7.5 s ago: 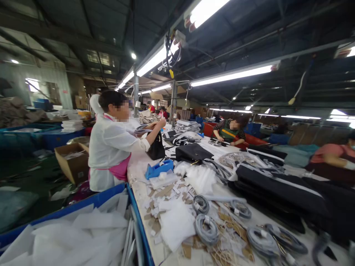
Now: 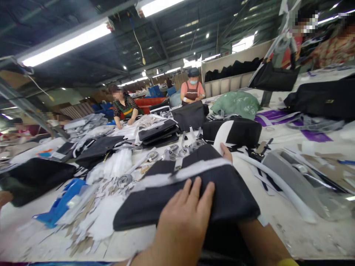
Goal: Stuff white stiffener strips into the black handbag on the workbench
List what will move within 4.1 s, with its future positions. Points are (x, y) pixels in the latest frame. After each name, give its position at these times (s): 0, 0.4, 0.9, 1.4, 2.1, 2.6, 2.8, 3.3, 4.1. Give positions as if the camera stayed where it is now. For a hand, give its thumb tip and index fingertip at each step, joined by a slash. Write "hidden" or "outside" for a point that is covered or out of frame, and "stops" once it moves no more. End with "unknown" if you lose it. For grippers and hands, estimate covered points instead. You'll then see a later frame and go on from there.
black handbag with grey strap: (186, 191) (193, 216) (192, 215) (205, 199) (205, 204) (211, 202) (210, 203) (206, 184) (207, 196)
white stiffener strip: hidden (224, 136) (251, 173) (261, 197) (265, 167) (232, 161) (230, 174) (226, 176) (225, 173)
left hand: (200, 207)/(215, 185) outside/(229, 233) outside/(225, 246) (206, 220)/(215, 229) (214, 185)/(220, 175) (218, 184)/(213, 179) (221, 182)/(219, 176) (216, 185)/(216, 177) (213, 172)/(215, 168)

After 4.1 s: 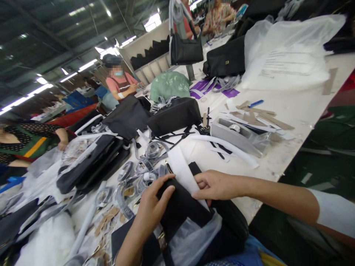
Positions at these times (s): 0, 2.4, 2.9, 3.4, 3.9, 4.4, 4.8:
black handbag with grey strap: (180, 225) hidden (178, 206) (172, 221) (174, 219) (170, 214) (172, 212)
white stiffener strip: (186, 177) hidden (182, 181) (183, 185) (193, 195) (192, 194) (194, 192)

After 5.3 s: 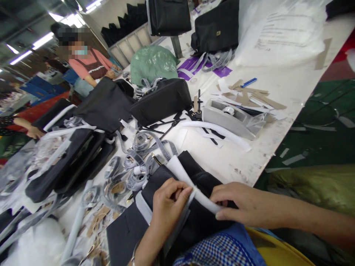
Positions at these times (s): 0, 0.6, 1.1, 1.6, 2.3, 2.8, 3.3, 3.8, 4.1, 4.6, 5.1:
black handbag with grey strap: (169, 209) (148, 207) (146, 212) (147, 208) (168, 215) (167, 211) (160, 219) (158, 259) outside outside outside
white stiffener strip: (194, 188) (185, 181) (187, 185) (194, 192) (200, 199) (189, 212) (196, 207) (198, 206) (198, 206) (178, 203) hidden
left hand: (191, 188)/(190, 193) (166, 174)/(164, 168) (169, 171)/(169, 173) (170, 186)/(165, 181) (204, 227)/(200, 193) (196, 222)/(195, 208) (196, 196)/(194, 197) (196, 190)/(191, 195) (198, 193)/(195, 192) outside/(130, 257) outside/(134, 245)
right hand: (216, 214)/(222, 216) (205, 200)/(195, 183) (204, 206)/(206, 212) (212, 204)/(219, 216) (226, 207)/(219, 205) (206, 210)/(198, 205) (205, 228)/(198, 210) (209, 236)/(203, 210) (204, 225)/(215, 223) (197, 241)/(188, 213) unknown

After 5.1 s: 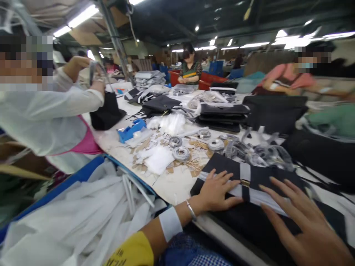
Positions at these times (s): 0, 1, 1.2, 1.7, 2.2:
black handbag with grey strap: (258, 203) (263, 195) (263, 195) (246, 193) (235, 168)
white stiffener strip: hidden (126, 189) (188, 180) (258, 128) (218, 131)
left hand: (243, 201)/(241, 182) (138, 205)/(139, 201) (185, 191)/(189, 193) (206, 161)/(207, 164) (211, 169)/(214, 164)

